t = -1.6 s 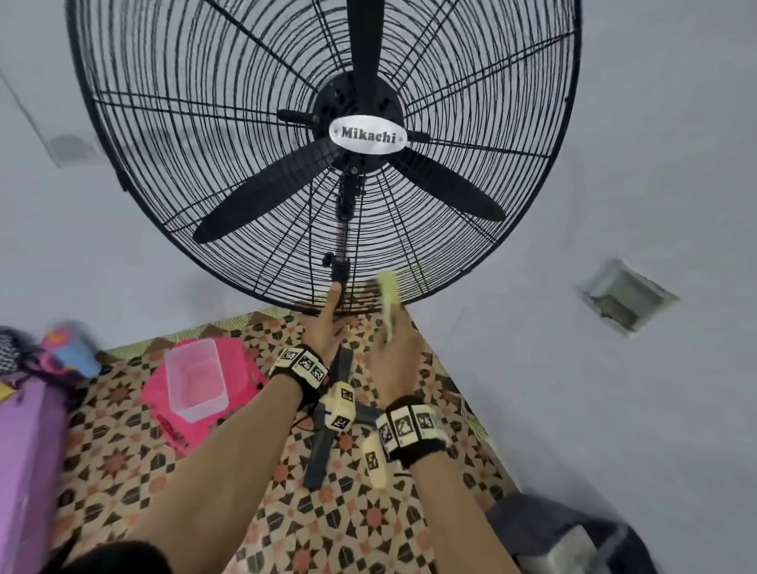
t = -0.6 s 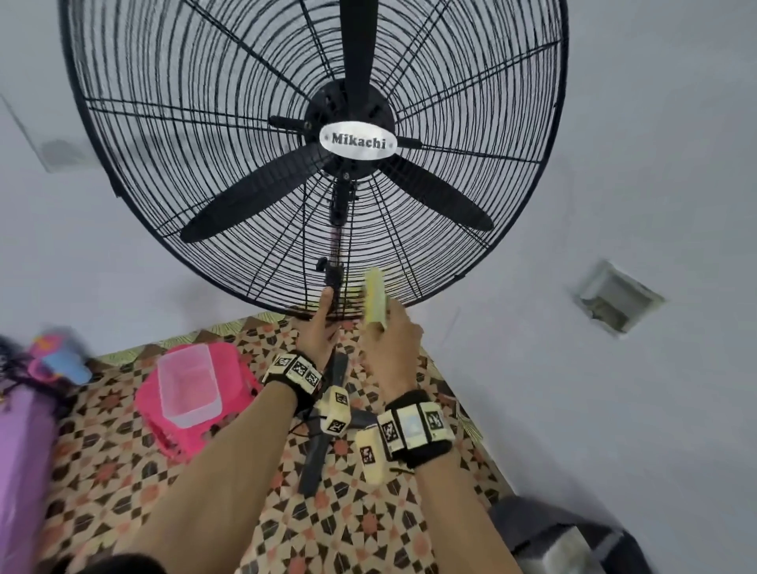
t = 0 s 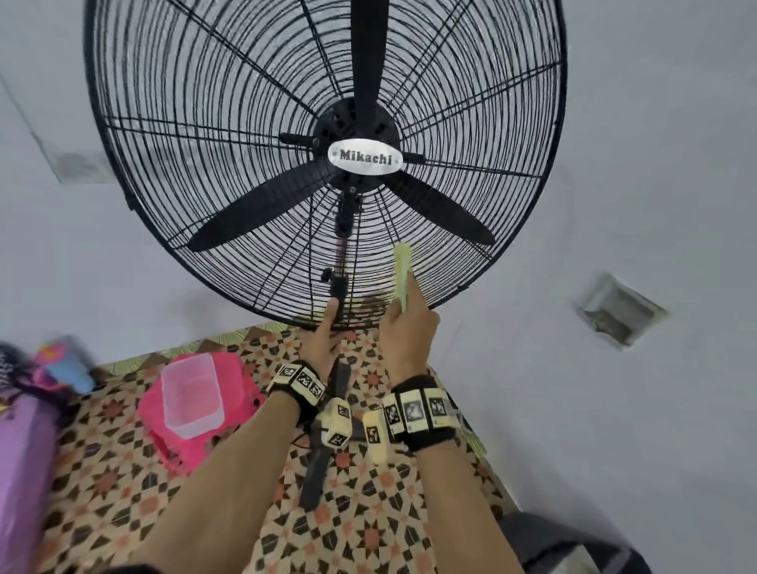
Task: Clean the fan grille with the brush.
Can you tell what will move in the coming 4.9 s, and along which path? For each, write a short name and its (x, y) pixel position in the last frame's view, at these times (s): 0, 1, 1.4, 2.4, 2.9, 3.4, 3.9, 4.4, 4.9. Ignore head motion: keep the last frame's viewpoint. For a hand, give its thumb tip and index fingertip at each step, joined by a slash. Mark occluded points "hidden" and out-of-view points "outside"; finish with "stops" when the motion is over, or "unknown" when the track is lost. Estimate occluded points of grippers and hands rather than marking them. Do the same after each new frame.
pale green brush with yellow bristles: (401, 271) (356, 264) (357, 251) (385, 215) (346, 214) (357, 207) (382, 186) (348, 200) (364, 266)
left hand: (341, 304)/(319, 319) (333, 298)/(313, 336) (333, 300)/(322, 329) (332, 303)/(312, 330) (326, 300)/(319, 326) (326, 299)/(321, 322) (326, 300)/(326, 321) (325, 298)/(311, 324) (330, 276)/(335, 319)
right hand: (398, 298)/(412, 269) (367, 287)/(373, 252) (371, 271)/(379, 233) (379, 245)/(394, 206) (351, 243)/(361, 198) (364, 229)/(378, 184) (374, 214)/(396, 160) (352, 230)/(359, 176) (360, 291)/(374, 251)

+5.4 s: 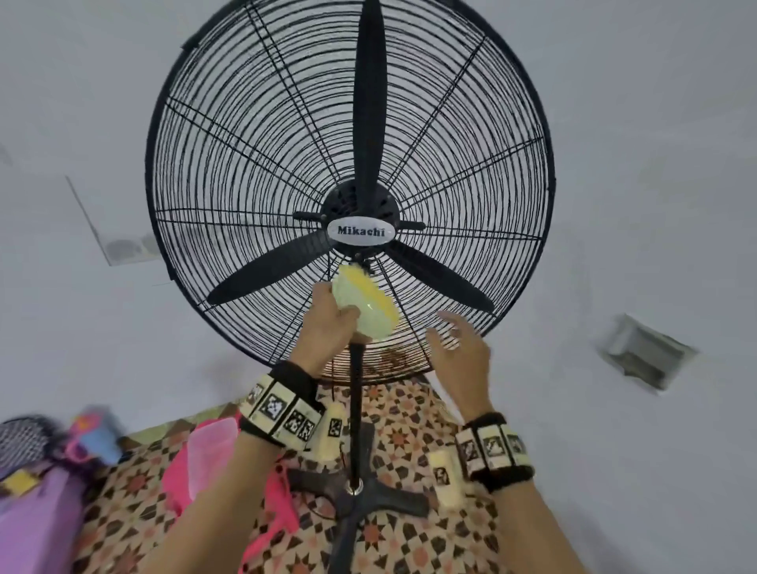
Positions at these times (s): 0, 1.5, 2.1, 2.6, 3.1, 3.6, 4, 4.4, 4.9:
pale green brush with yellow bristles: (365, 303) (366, 293) (372, 308) (391, 354) (387, 381) (377, 358) (388, 398) (399, 392) (413, 416)
left hand: (350, 305)/(338, 286) (343, 302)/(328, 268) (354, 324)/(338, 290) (372, 365)/(365, 328) (369, 390)/(360, 353) (361, 374)/(346, 340) (376, 416)/(361, 379) (388, 415)/(374, 375) (401, 435)/(391, 394)
right hand: (432, 325)/(445, 310) (480, 303)/(505, 325) (479, 304)/(505, 326) (478, 305)/(505, 326) (468, 313)/(494, 330) (469, 312)/(497, 330) (464, 317)/(492, 333) (459, 321)/(488, 333) (459, 322)/(490, 333)

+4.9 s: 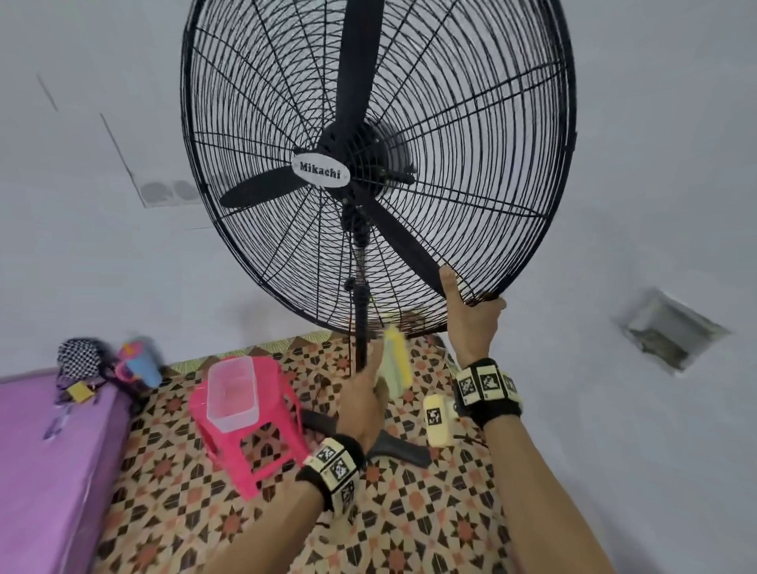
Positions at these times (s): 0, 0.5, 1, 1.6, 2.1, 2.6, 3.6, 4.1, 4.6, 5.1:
pale green brush with yellow bristles: (394, 362) (383, 374) (391, 361) (383, 356) (384, 356) (343, 294) (331, 212) (348, 238) (344, 241) (335, 248)
left hand: (381, 378)/(374, 339) (371, 389)/(364, 354) (396, 366)/(397, 360) (387, 363)/(385, 353) (387, 361)/(389, 354) (347, 317)/(321, 284) (308, 219)/(289, 180) (326, 240)/(313, 207) (323, 242)/(311, 211) (316, 247)/(300, 217)

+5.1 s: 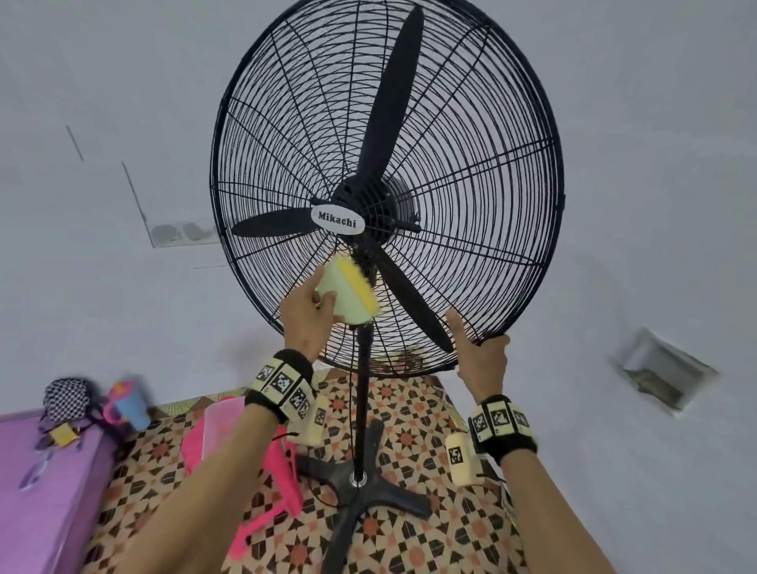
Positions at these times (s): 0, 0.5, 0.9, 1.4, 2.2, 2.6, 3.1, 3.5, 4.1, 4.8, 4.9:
pale green brush with yellow bristles: (349, 290) (353, 303) (361, 307) (386, 305) (376, 326) (362, 334) (374, 350) (372, 355) (417, 347) (373, 375) (399, 364)
left hand: (332, 289)/(317, 262) (338, 302)/(325, 273) (344, 306)/(331, 277) (364, 313)/(350, 282) (359, 329)/(343, 301) (346, 338)/(330, 311) (358, 351)/(343, 322) (359, 358)/(349, 327) (397, 353)/(386, 321) (360, 378)/(345, 346) (385, 372)/(370, 338)

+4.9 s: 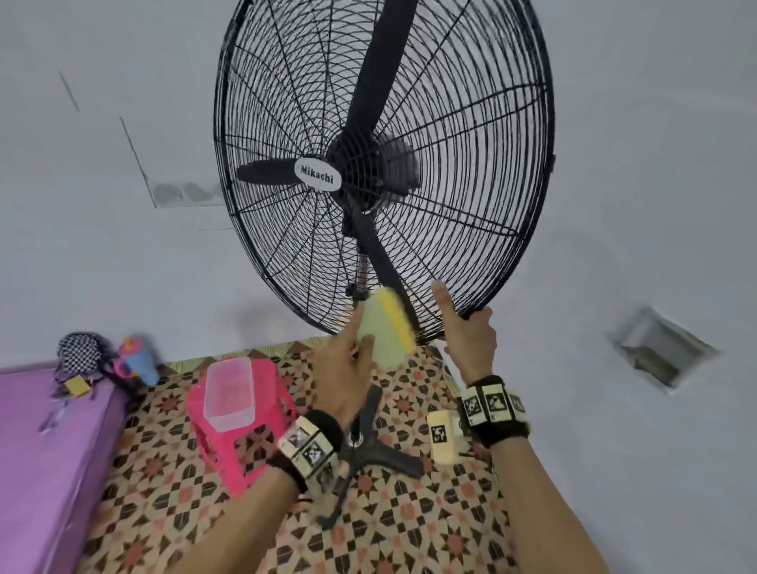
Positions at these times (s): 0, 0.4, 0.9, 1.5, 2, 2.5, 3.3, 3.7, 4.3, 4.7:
pale green brush with yellow bristles: (386, 328) (341, 340) (343, 355) (340, 363) (381, 361) (381, 355) (369, 325) (377, 304) (319, 210) (336, 221)
left hand: (372, 335)/(357, 300) (330, 348)/(313, 319) (338, 369)/(332, 362) (335, 376)/(323, 364) (369, 380)/(358, 363) (367, 375)/(355, 357) (354, 332)/(341, 311) (372, 328)/(357, 287) (307, 220)/(308, 191) (320, 232)/(307, 193)
right hand: (439, 282)/(482, 306) (420, 293)/(456, 313) (406, 297)/(425, 301) (398, 298)/(421, 300) (402, 298)/(425, 301) (402, 297)/(424, 302) (406, 307)/(404, 335) (408, 298)/(380, 334) (450, 279)/(505, 268) (441, 278)/(491, 277)

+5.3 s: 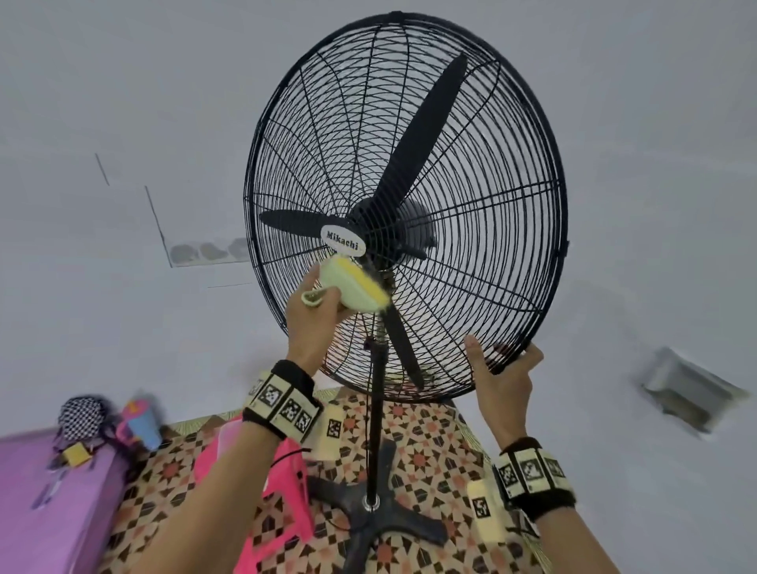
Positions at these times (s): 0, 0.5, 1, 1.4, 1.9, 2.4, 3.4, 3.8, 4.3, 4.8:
pale green brush with yellow bristles: (352, 285) (367, 298) (381, 336) (393, 349) (403, 368) (392, 361) (417, 396) (418, 409) (420, 412) (405, 416)
left hand: (335, 294)/(318, 265) (353, 310)/(336, 275) (363, 342)/(352, 304) (375, 360)/(361, 319) (382, 374)/(365, 333) (382, 379)/(358, 339) (407, 414)/(384, 369) (419, 431)/(406, 401) (425, 430)/(423, 418) (408, 432)/(406, 413)
right hand: (468, 340)/(515, 337) (459, 340)/(509, 340) (451, 337)/(501, 327) (459, 337)/(501, 332) (458, 340)/(498, 333) (455, 344)/(494, 339) stops

